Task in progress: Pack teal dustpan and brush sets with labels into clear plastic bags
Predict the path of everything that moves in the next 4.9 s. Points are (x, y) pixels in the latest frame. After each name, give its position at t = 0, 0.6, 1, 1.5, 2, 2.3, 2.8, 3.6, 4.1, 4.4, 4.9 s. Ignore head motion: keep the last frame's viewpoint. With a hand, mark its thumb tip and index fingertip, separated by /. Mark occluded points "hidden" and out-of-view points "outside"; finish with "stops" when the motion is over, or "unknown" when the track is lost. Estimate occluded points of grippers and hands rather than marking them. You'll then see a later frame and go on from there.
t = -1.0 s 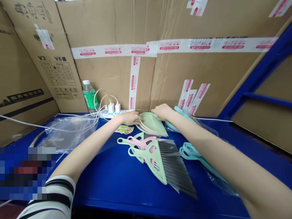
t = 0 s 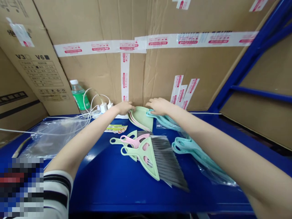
teal dustpan: hidden hidden hidden hidden hidden hidden (196, 120) (131, 136) (101, 119) (84, 108) (91, 113)
teal hand brush: hidden hidden hidden hidden hidden hidden (196, 118) (129, 133) (100, 116) (81, 105) (89, 112)
clear plastic bag: hidden hidden hidden hidden hidden hidden (208, 121) (132, 141) (102, 123) (88, 111) (94, 117)
yellow paper label: hidden hidden hidden hidden hidden hidden hidden (155, 135) (132, 126) (104, 126) (102, 132)
left hand: (128, 112)/(134, 113) (154, 116)/(160, 105) (156, 118)/(169, 100) (159, 118)/(173, 102) (169, 125)/(180, 102) (182, 123)/(188, 99) (190, 110)/(197, 111) (97, 136)/(119, 131) (69, 129)/(88, 120) (56, 124)/(71, 114) (63, 128)/(78, 118)
right hand: (150, 112)/(146, 108) (189, 128)/(183, 117) (181, 142)/(173, 126) (184, 150)/(172, 145) (203, 152)/(187, 148) (203, 153)/(188, 148) (188, 155)/(181, 142) (163, 136)/(150, 128) (143, 130)/(139, 134) (113, 120)/(111, 122) (112, 139)/(108, 134)

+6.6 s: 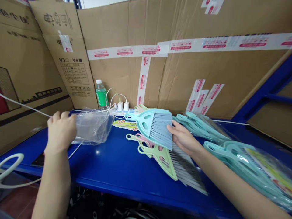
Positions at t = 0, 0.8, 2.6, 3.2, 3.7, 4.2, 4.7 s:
teal dustpan: (154, 128) (157, 128) (161, 117) (163, 117) (169, 118) stops
teal hand brush: (152, 125) (155, 128) (166, 146) (166, 146) (175, 159) stops
teal dustpan: (255, 164) (255, 164) (255, 164) (255, 164) (255, 164) (265, 171) (191, 123)
teal hand brush: (249, 158) (249, 158) (249, 158) (249, 158) (249, 158) (254, 164) (186, 122)
clear plastic bag: (264, 170) (264, 170) (264, 170) (264, 170) (264, 170) (288, 181) (204, 130)
yellow paper label: (269, 169) (269, 169) (269, 169) (269, 169) (269, 169) (283, 176) (214, 149)
left hand: (84, 117)/(88, 112) (142, 133)/(142, 126) (146, 109)/(150, 110) (152, 116)/(146, 111) (151, 115)/(151, 111) (231, 161)/(233, 148) (186, 131)/(195, 119)
right hand: (162, 125)/(161, 121) (151, 143)/(157, 146) (162, 170)/(164, 154) (161, 170)/(165, 153) (159, 164)/(166, 150) (155, 164)/(159, 143) (209, 129)/(200, 136)

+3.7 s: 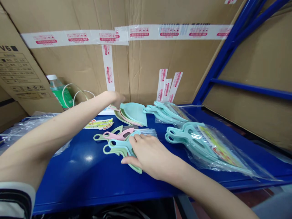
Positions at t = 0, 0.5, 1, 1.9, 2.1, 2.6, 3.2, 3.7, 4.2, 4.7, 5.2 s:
teal dustpan: (208, 142) (209, 144) (154, 114) (59, 106) (63, 109) (92, 127) (109, 130) (113, 124) (119, 117) (117, 121) (111, 124)
teal hand brush: (203, 138) (204, 139) (152, 113) (54, 104) (58, 108) (85, 126) (100, 129) (105, 122) (111, 117) (109, 120) (101, 130)
clear plastic bag: (217, 149) (220, 149) (159, 120) (65, 108) (64, 112) (85, 132) (100, 133) (74, 120) (42, 136) (27, 135) (27, 135)
yellow paper label: (218, 146) (219, 145) (168, 134) (106, 120) (97, 126) hidden hidden hidden (99, 126) stops
left hand: (120, 112)/(120, 107) (184, 142)/(187, 130) (144, 124)/(153, 110) (39, 118)/(41, 100) (42, 120)/(46, 103) (65, 132)/(76, 117) (80, 137)/(91, 124) (64, 133)/(83, 130) (14, 136)/(26, 136) (78, 139)/(78, 116) (92, 139)/(96, 126)
right hand: (120, 163)/(131, 146) (117, 165)/(125, 140) (149, 121)/(146, 129) (114, 116)/(107, 119) (102, 120)/(98, 121) (110, 120)/(109, 112) (116, 125)/(112, 119) (118, 122)/(116, 113) (121, 117)/(122, 108) (122, 119)/(122, 109) (103, 145)/(108, 141)

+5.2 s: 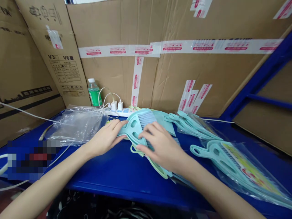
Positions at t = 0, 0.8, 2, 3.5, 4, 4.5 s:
teal dustpan: (142, 125) (167, 105) (159, 114) (160, 118) (157, 112) (157, 112)
teal hand brush: (139, 128) (187, 124) (180, 160) stops
left hand: (128, 135)/(129, 124) (154, 109)/(160, 98) (149, 107)/(150, 104) (148, 114)/(152, 111) (142, 124)/(149, 108) (139, 120)/(149, 106)
right hand: (138, 142)/(140, 139) (176, 121)/(183, 132) (172, 132)/(173, 129) (163, 129)/(164, 129) (162, 130)/(159, 123) (171, 130)/(164, 125)

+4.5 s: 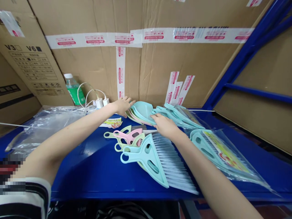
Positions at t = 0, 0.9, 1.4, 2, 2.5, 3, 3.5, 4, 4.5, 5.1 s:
teal hand brush: (158, 159) (154, 152) (151, 150) stops
teal dustpan: (180, 115) (180, 115) (180, 115) (181, 115) (147, 107) (126, 128) (123, 130) (104, 116) (87, 105) (114, 125)
teal hand brush: (179, 113) (179, 113) (179, 113) (182, 113) (146, 104) (121, 126) (119, 128) (102, 114) (83, 102) (110, 124)
clear plastic bag: (188, 116) (188, 116) (188, 116) (190, 117) (152, 110) (125, 133) (121, 134) (101, 120) (85, 106) (104, 131)
yellow paper label: hidden hidden hidden (192, 115) (154, 105) (131, 126) (128, 128) (141, 117) (107, 123) hidden
left hand: (125, 117)/(135, 102) (144, 166)/(161, 151) (163, 133)/(159, 136) (173, 111)/(176, 107) (131, 105)/(137, 94) (99, 129)/(108, 113) (98, 130)/(107, 116) (80, 118)/(88, 104) (63, 112)/(67, 97) (89, 125)/(99, 112)
right hand: (156, 125)/(150, 120) (157, 129)/(155, 128) (159, 131)/(156, 131) (160, 129)/(155, 128) (164, 109)/(154, 104) (138, 124)/(132, 115) (133, 123)/(132, 116) (142, 118)/(141, 108) (113, 119)/(108, 119) (129, 121)/(127, 119)

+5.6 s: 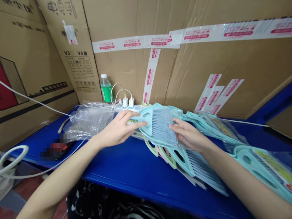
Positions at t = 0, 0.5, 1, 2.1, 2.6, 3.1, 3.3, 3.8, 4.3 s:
teal dustpan: (156, 126) (161, 120) (160, 123) (159, 124) (164, 126) (156, 115) (149, 104) (172, 110) (173, 112)
teal hand brush: (153, 123) (158, 118) (157, 121) (153, 124) (157, 128) (162, 132) (185, 126) (180, 145) (184, 153)
clear plastic bag: (154, 128) (127, 108) (94, 118) stops
left hand: (135, 129)/(146, 124) (109, 107)/(117, 112) (75, 116)/(81, 118) (140, 131)/(144, 114) (145, 135)/(149, 116) (141, 128)/(141, 117) (134, 112)/(133, 102) (157, 105)/(163, 99) (161, 104)/(166, 100)
right hand: (165, 125)/(159, 119) (170, 120)/(164, 114) (168, 121)/(163, 115) (155, 142)/(156, 141) (154, 148)/(159, 151) (161, 141)/(167, 144) (183, 131)/(185, 142) (189, 155)/(193, 159) (204, 129)/(201, 118)

